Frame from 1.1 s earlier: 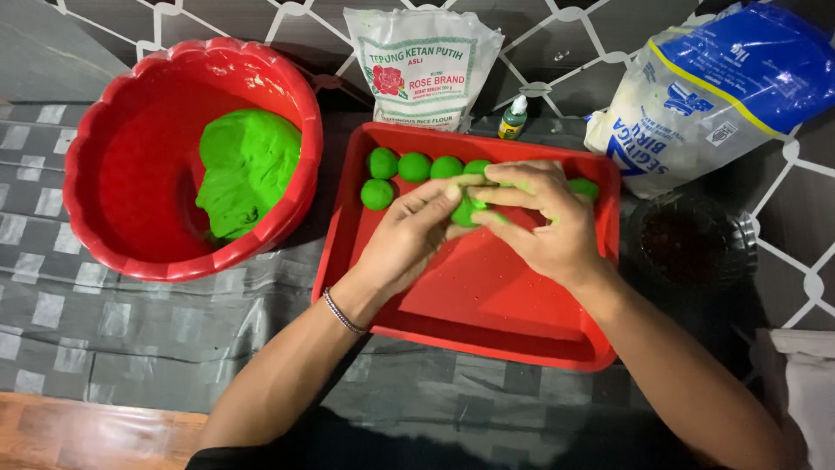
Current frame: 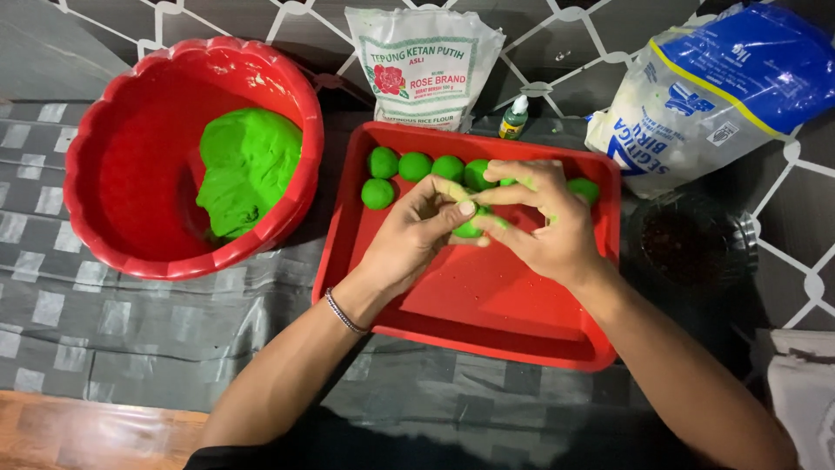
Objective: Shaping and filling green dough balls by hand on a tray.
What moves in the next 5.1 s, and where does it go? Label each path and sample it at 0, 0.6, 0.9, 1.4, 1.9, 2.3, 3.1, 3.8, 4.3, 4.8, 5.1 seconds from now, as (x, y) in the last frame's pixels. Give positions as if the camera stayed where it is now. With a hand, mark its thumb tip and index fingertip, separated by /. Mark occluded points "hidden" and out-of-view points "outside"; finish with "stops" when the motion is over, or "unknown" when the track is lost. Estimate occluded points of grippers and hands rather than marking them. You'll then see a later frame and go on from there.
left hand: (470, 202)/(472, 194) (465, 194)/(481, 183) (467, 202)/(468, 176) (463, 197)/(475, 176) (464, 195)/(478, 179) (468, 196)/(495, 191) (468, 200)/(477, 171) (467, 197)/(475, 176) (469, 199)/(474, 194) (462, 200)/(464, 195) (457, 192)/(481, 192)
right hand: (475, 215)/(493, 166) (482, 207)/(502, 158) (486, 198)/(503, 160) (493, 193)/(513, 149) (482, 203)/(513, 154) (480, 206)/(493, 162) (487, 193)/(498, 162) (486, 197)/(511, 134) (473, 212)/(498, 150) (478, 205)/(494, 153) (479, 199)/(498, 150)

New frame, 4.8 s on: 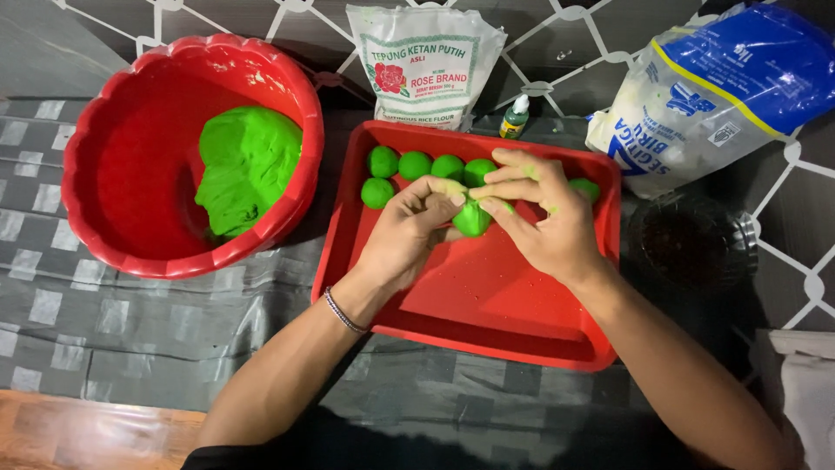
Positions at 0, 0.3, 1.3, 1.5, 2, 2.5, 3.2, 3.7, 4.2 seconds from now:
green dough ball: (471, 217) (480, 209) (476, 211) (468, 209) (470, 203) (465, 203) (479, 194) (476, 195) (468, 202)
left hand: (463, 199)/(464, 194) (457, 191)/(481, 191) (474, 197)/(488, 187) (458, 185)/(480, 183) (449, 189)/(468, 162) (438, 183)/(464, 168) (470, 194)/(489, 203) (449, 181)/(484, 192) (451, 191)/(458, 186)
right hand: (479, 204)/(496, 152) (479, 198)/(499, 149) (498, 192)/(494, 155) (501, 192)/(500, 149) (467, 222)/(459, 169) (463, 221)/(461, 179) (475, 217)/(477, 166) (474, 213)/(482, 160) (485, 216)/(469, 168)

